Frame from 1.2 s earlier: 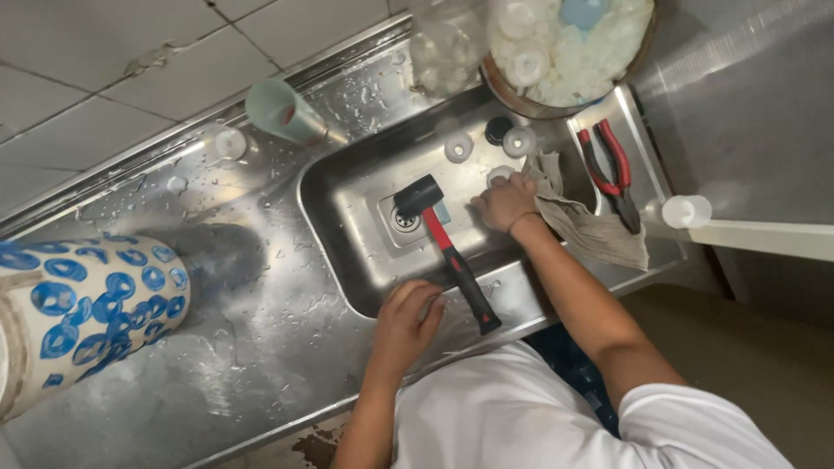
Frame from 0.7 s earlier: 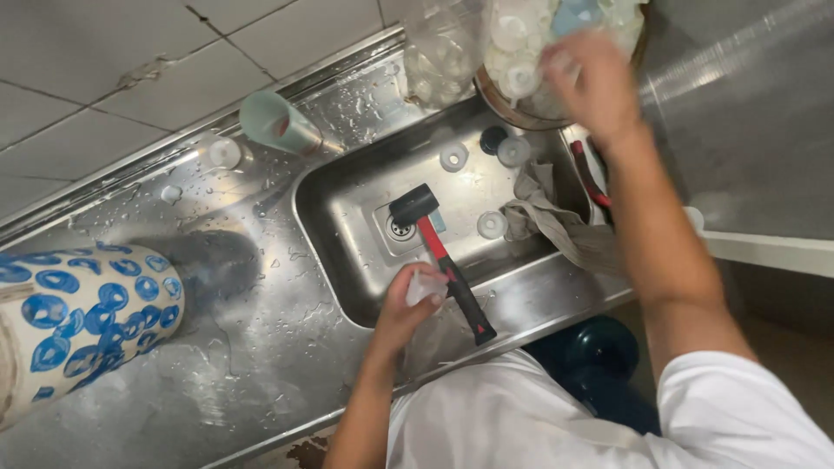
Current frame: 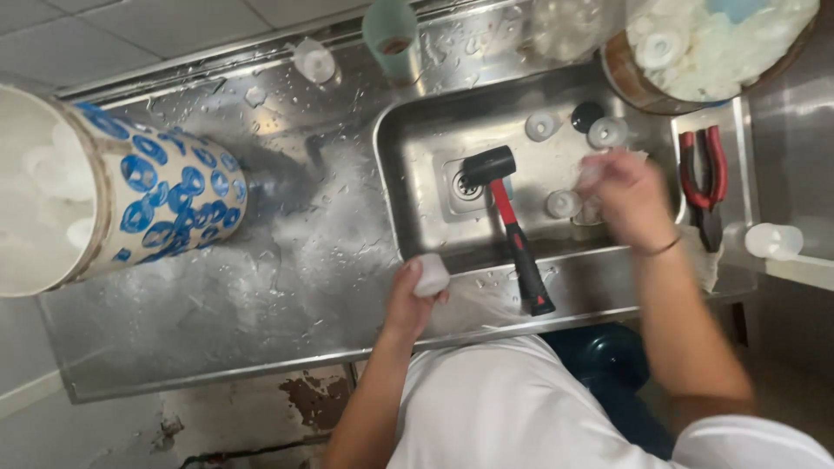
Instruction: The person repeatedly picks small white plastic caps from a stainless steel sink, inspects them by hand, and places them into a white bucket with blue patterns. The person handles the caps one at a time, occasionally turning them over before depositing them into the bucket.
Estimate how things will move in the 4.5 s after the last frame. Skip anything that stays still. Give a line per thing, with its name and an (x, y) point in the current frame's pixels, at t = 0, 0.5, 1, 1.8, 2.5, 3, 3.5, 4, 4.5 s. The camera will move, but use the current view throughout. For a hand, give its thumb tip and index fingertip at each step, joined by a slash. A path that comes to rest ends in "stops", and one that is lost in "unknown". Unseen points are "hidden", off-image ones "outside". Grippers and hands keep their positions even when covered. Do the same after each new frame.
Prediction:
white plastic cap: (429, 275) (398, 290) (289, 337) hidden hidden hidden hidden hidden hidden
white plastic cap: (562, 205) (562, 205) (562, 205) (562, 205) (526, 226) (453, 278) (425, 290) (409, 260) (367, 293)
left hand: (417, 265)/(431, 264) (399, 268)/(409, 284) (289, 324)/(308, 324) (293, 301)/(289, 289) (542, 243)/(530, 184) (492, 288)/(457, 251) (414, 279)/(423, 268) (378, 264)/(386, 264) (304, 314)/(317, 327)
right hand: (593, 186)/(588, 163) (389, 312)/(414, 260) (288, 348)/(282, 322) (454, 312)/(451, 299) (572, 191)/(575, 188) (694, 68)/(686, 55) (704, 73)/(687, 58) (373, 298)/(391, 287) (301, 347)/(321, 306)

